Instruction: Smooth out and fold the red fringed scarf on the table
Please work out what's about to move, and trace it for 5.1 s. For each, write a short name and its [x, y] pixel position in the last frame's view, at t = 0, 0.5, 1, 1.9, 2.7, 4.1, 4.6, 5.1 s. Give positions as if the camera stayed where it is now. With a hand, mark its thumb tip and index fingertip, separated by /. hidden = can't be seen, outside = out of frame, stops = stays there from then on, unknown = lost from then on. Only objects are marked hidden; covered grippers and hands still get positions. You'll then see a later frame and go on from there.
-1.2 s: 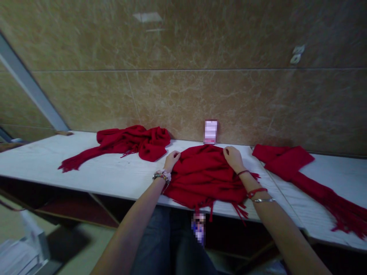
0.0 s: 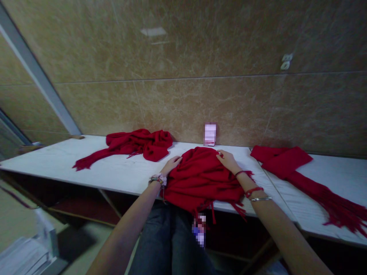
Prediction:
red fringed scarf: [203, 180] [204, 180] [201, 183] [194, 151] [194, 173] [194, 179] [196, 179] [198, 179]
left hand: [182, 158]/[183, 160] [186, 155]/[186, 156] [193, 149]/[190, 155] [183, 110]/[184, 109] [191, 150]/[188, 149] [183, 144]/[185, 146] [180, 143]/[182, 144] unknown
right hand: [217, 156]/[215, 152] [221, 157]/[218, 157] [205, 147]/[208, 146] [213, 114]/[211, 116] [198, 145]/[199, 147] [199, 151]/[201, 150] [204, 143]/[205, 144] [216, 127]/[215, 131]

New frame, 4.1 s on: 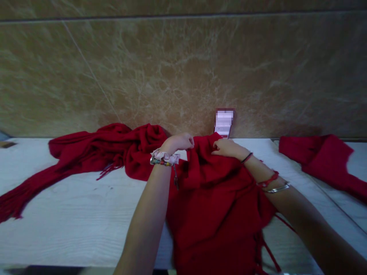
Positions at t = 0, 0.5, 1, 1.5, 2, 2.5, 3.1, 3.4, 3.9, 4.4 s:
right hand: [212, 153]/[214, 150] [220, 142]/[219, 143] [241, 118]/[237, 123] [210, 147]/[209, 139] [221, 131]/[218, 133] [212, 156]/[210, 150] [233, 125]/[231, 127] [224, 147]/[225, 148] [228, 126]/[224, 126] [227, 154]/[228, 155]

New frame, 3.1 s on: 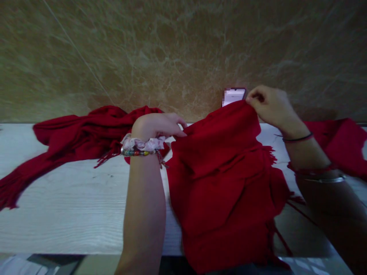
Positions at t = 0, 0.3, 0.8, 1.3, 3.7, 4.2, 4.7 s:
red fringed scarf: [227, 187] [226, 191] [227, 189] [226, 194] [223, 187] [224, 193] [219, 186]
right hand: [246, 106]/[243, 108] [232, 132]/[233, 133] [239, 107]/[234, 108] [236, 139]/[236, 140] [224, 138]/[218, 132] [238, 135]/[239, 133] [253, 140]/[249, 130]

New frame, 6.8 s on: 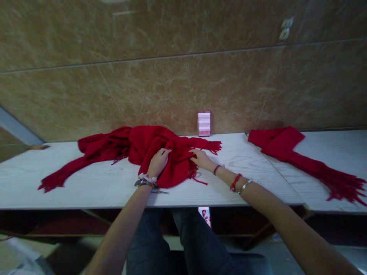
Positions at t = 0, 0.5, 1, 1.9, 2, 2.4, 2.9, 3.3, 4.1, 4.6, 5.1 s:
red fringed scarf: [171, 159] [174, 156] [168, 157] [173, 157] [172, 160] [170, 158] [152, 161] [154, 160] [146, 166] stops
left hand: [166, 155]/[172, 151] [166, 157]/[170, 152] [150, 154]/[150, 148] [152, 150]/[156, 148] [153, 147]/[157, 142] [169, 159]/[176, 155] [112, 165]/[117, 166] [149, 152]/[156, 143] [172, 149]/[173, 143] [197, 162]/[202, 158] [193, 163]/[192, 160]
right hand: [192, 158]/[188, 152] [213, 140]/[210, 140] [210, 147]/[208, 143] [257, 130]/[256, 125] [233, 138]/[231, 131] [212, 151]/[208, 152] [243, 131]/[240, 125] [211, 156]/[207, 153] [224, 141]/[220, 138] [209, 157]/[205, 150] [218, 142]/[213, 140]

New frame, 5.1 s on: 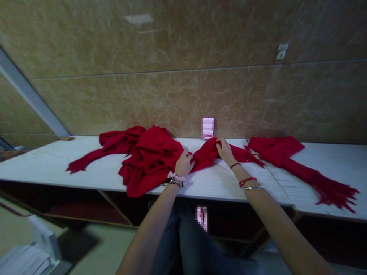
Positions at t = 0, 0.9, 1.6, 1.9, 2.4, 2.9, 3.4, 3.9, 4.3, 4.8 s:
left hand: [194, 162]/[193, 159] [201, 172]/[210, 168] [193, 166]/[196, 157] [195, 163]/[195, 159] [198, 166]/[194, 161] [190, 158]/[193, 156] [189, 157]/[189, 153] [175, 155]/[177, 153] [192, 161]/[193, 155] [181, 159]/[184, 153]
right hand: [218, 144]/[214, 142] [204, 154]/[207, 159] [199, 158]/[203, 162] [202, 160]/[202, 163] [199, 162]/[203, 162] [203, 154]/[205, 155] [205, 155]/[207, 156] [206, 154]/[209, 156] [200, 156]/[200, 151] [216, 155]/[217, 157]

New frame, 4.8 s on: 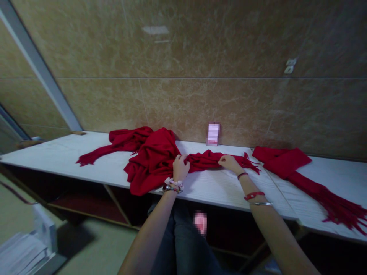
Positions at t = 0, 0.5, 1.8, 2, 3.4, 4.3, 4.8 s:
left hand: [185, 161]/[188, 155] [197, 162]/[197, 154] [192, 161]/[194, 160] [181, 156]/[182, 155] [185, 157]/[186, 157] [194, 161]/[193, 157] [181, 156]/[183, 155]
right hand: [220, 160]/[221, 162] [208, 158]/[206, 157] [227, 143]/[223, 145] [228, 145]/[226, 148] [228, 147]/[225, 146] [210, 159]/[208, 154] unknown

